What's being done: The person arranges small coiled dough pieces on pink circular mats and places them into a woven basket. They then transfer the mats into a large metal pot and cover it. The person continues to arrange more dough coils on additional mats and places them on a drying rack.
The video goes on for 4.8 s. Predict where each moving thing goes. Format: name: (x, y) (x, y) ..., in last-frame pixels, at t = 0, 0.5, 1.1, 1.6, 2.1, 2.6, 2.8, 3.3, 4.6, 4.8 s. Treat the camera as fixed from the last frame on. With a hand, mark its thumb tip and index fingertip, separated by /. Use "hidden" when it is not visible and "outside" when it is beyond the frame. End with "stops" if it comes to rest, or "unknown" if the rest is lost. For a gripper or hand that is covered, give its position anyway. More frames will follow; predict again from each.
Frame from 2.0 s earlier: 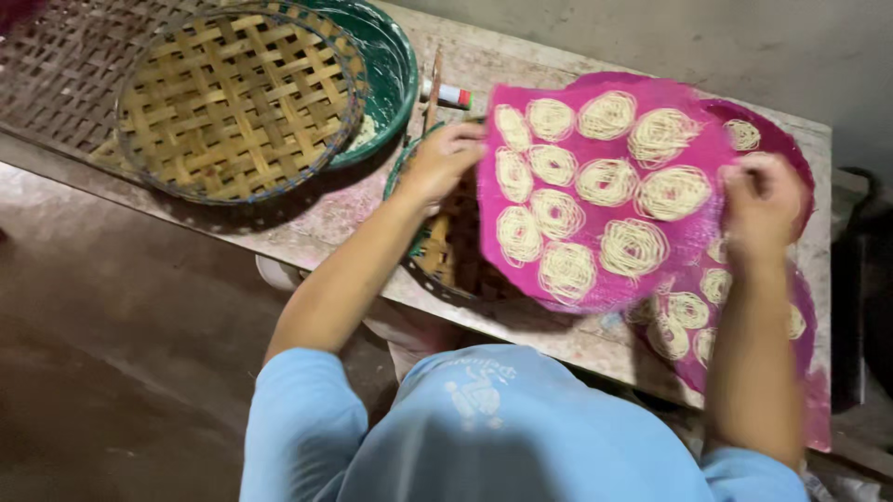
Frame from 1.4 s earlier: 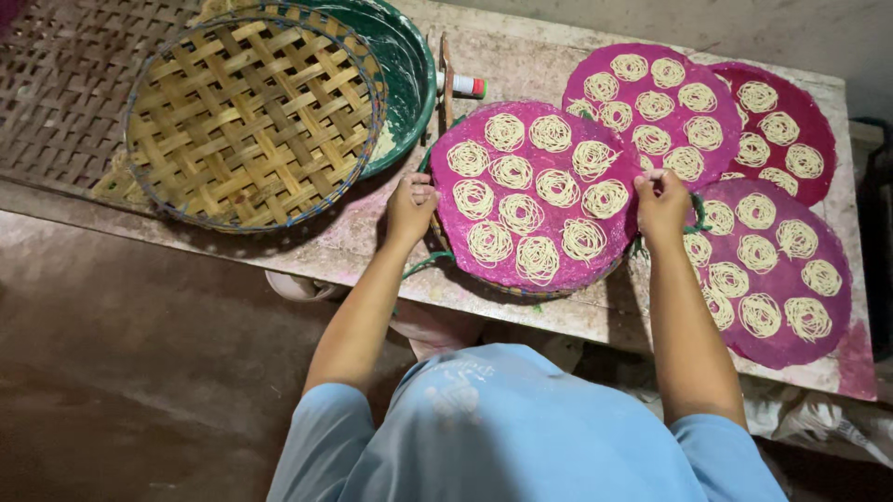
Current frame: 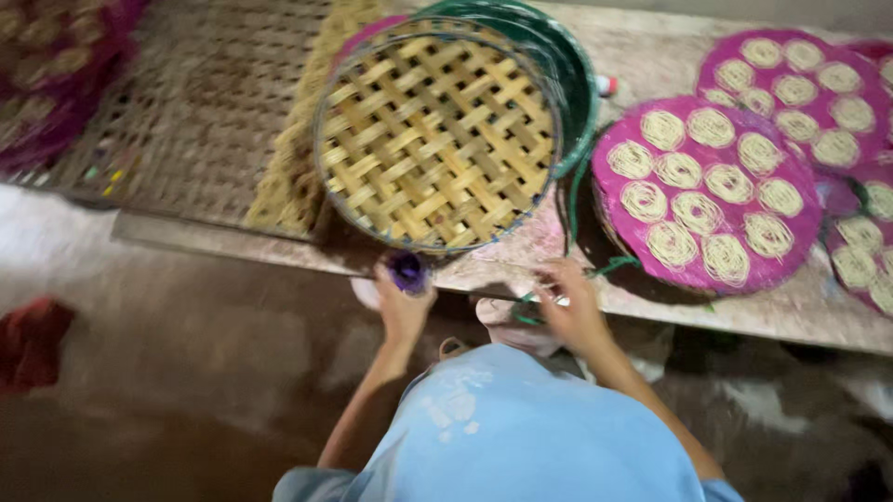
round woven bamboo tray: (437, 139) (437, 139) (437, 139) (437, 139) (437, 139) (437, 139) (409, 168) (421, 155) (652, 213) (665, 206)
dark purple plastic cup: (407, 271) (541, 251) (641, 210) (674, 110) (677, 113) (677, 113) (677, 113) (677, 113) hidden hidden
dark purple plastic cup: hidden hidden (516, 249) (525, 253) (560, 252) (807, 237) (812, 233) (813, 221) hidden hidden
left hand: (431, 276)/(393, 252) (528, 269)/(518, 238) (522, 269)/(487, 237) (523, 277)/(501, 241) (546, 282)/(529, 243) (379, 216)/(349, 206) (343, 223)/(292, 210) (323, 209)/(309, 201) (582, 238)/(572, 197) (678, 244)/(693, 212)
right hand: (537, 289)/(538, 270) (538, 273)/(558, 234) (634, 237)/(651, 187) (653, 126)/(695, 86) (561, 267)/(562, 238) (822, 243)/(828, 233) (821, 229)/(833, 223) (545, 178)/(551, 164) (793, 267)/(818, 261) outside

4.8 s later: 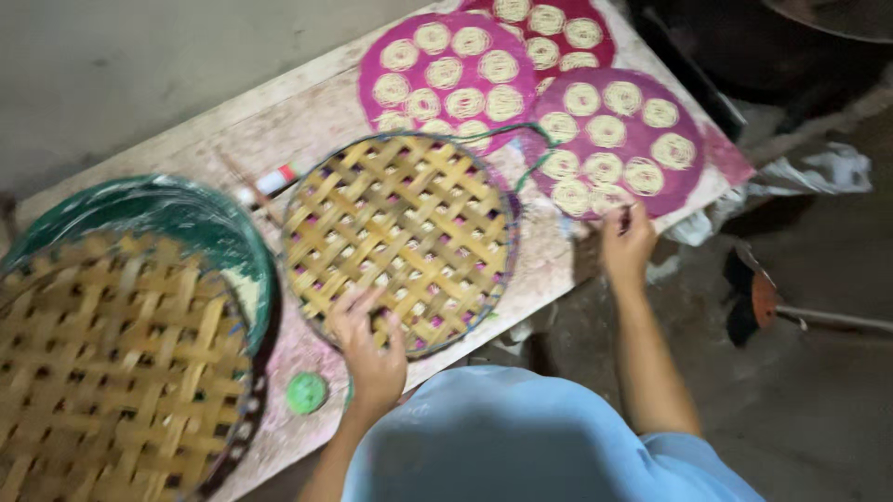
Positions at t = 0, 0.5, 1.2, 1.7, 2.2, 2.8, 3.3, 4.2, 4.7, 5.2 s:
mauve mat with dough coils: (614, 144) (629, 134) (634, 136) (663, 146) (676, 144) (675, 181) (666, 198) (668, 173) (407, 220) (402, 236)
left hand: (395, 316)/(380, 286) (563, 100)/(554, 109) (552, 172)/(545, 166) (575, 141)/(562, 142) (606, 131)/(581, 131) (584, 155)/(570, 167) (572, 196)/(551, 190) (560, 140)/(552, 134) (313, 253)/(307, 245) (317, 288)/(296, 276)
right hand: (613, 206)/(618, 196) (710, 143)/(723, 152) (710, 141)/(715, 138) (744, 141)/(741, 138) (765, 106)/(761, 104) (768, 135)/(763, 130) (756, 178)/(753, 173) (775, 113)/(777, 113) (498, 148)/(505, 152) (504, 168)/(510, 168)

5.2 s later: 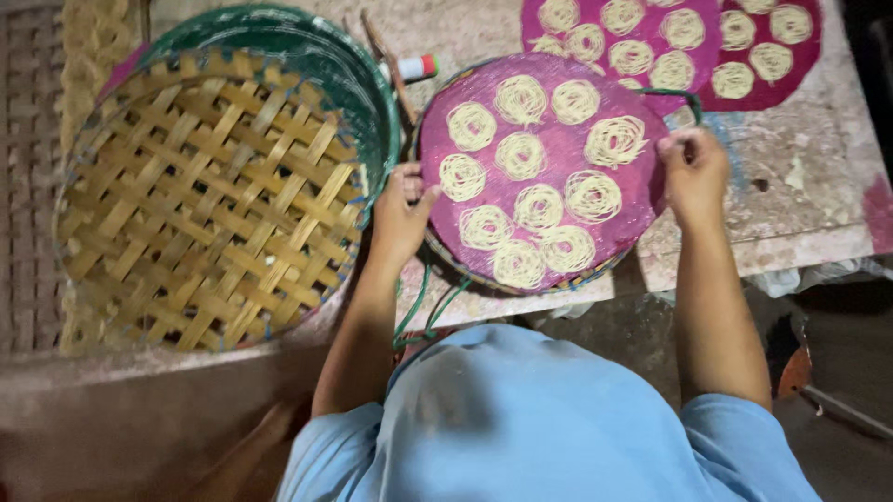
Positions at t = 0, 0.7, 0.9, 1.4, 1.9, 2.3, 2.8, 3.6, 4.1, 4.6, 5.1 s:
round woven bamboo tray: (209, 209) (209, 209) (209, 209) (209, 209) (209, 209) (209, 209) (235, 199) (520, 163) (509, 175) (500, 193) (500, 193)
light green plastic cup: hidden (387, 278) (428, 270) (477, 76) (615, 108) (652, 180) (640, 174) stops
amber plastic cup: hidden hidden hidden (464, 92) (477, 70) (477, 70) (477, 70) hidden hidden hidden hidden
left hand: (437, 192)/(420, 173) (401, 299)/(378, 256) (435, 301)/(397, 225) (439, 252)/(384, 183) (450, 255)/(395, 188) (406, 303)/(389, 253) (153, 328)/(131, 319) (398, 239)/(370, 211) (423, 236)/(395, 217) (554, 11)/outside (547, 9)/(535, 21)
right hand: (666, 141)/(672, 143) (502, 208)/(499, 199) (427, 265)/(417, 240) (488, 63)/(497, 58) (629, 94)/(634, 80) (675, 175)/(682, 170) (386, 163)/(377, 137) (660, 189)/(675, 157) (651, 188)/(669, 158) (742, 61)/(745, 57) (718, 34)/(733, 43)

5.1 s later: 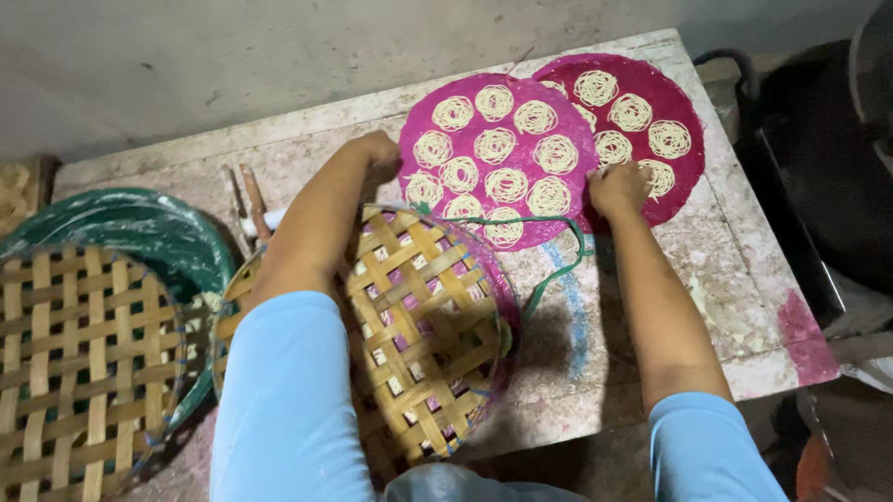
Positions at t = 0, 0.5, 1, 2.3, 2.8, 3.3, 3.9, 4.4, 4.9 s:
pink mat with dough coils: (497, 158) (500, 161) (499, 161) hidden (412, 256) (359, 341) (373, 332) stops
left hand: (408, 155)/(401, 165) (419, 158)/(416, 168) (412, 142)/(403, 136) unknown

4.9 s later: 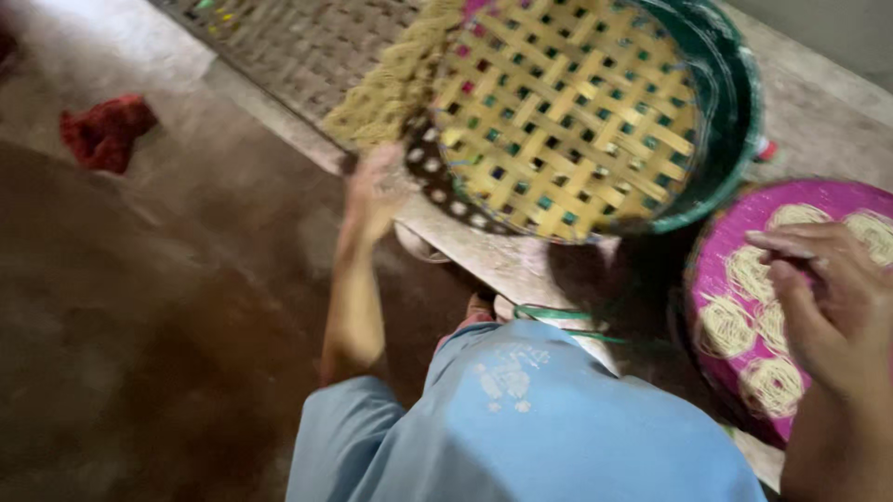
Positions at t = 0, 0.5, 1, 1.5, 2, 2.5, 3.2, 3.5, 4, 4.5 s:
dark green plastic cup: hidden hidden (623, 308) (726, 273) stops
orange plastic cup: hidden hidden (652, 317) (757, 281) outside outside stops
violet plastic cup: hidden hidden hidden hidden hidden hidden (466, 238) (487, 244) (667, 363) outside
left hand: (417, 198)/(399, 154) (480, 214)/(460, 174) (615, 340)/(640, 281) (705, 327)/(731, 239) (654, 269)/(669, 205) (445, 207)/(428, 183) (477, 246)/(466, 210) (501, 259)/(497, 220) (619, 371)/(638, 334) (479, 184)/(420, 181)
right hand: (781, 265)/(765, 245) (748, 269)/(736, 252) (622, 336)/(653, 269) (715, 301)/(766, 249) outside (768, 222)/(794, 189) (715, 290)/(734, 264) (699, 330)/(716, 303) (703, 382)/(716, 345) outside

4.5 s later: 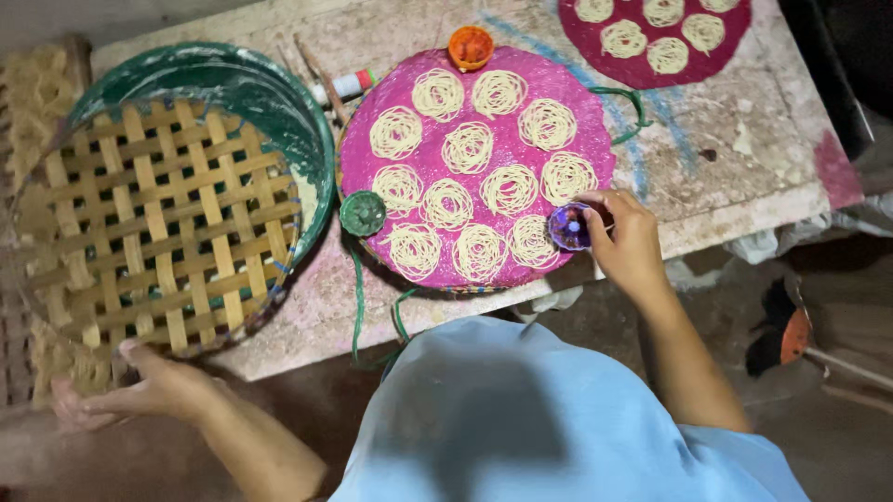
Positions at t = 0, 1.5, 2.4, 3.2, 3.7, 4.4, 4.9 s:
dark red mat with dough coils: (653, 28) (658, 0) (644, 4) (800, 189) (844, 95) (503, 134) (502, 128)
round woven bamboo tray: (156, 227) (856, 297) (748, 185) (813, 200) (605, 166) (497, 270) (509, 267)
left hand: (129, 340)/(84, 388) (717, 82)/(713, 72) (713, 28)/(711, 19) (805, 220)/(821, 169) outside (377, 239)/(366, 244) (384, 243)/(371, 237)
right hand: (589, 209)/(586, 195) (861, 421)/(840, 381) (756, 267)/(782, 253) (811, 282)/(829, 261) outside (625, 120)/(604, 88) (622, 109)/(608, 88)

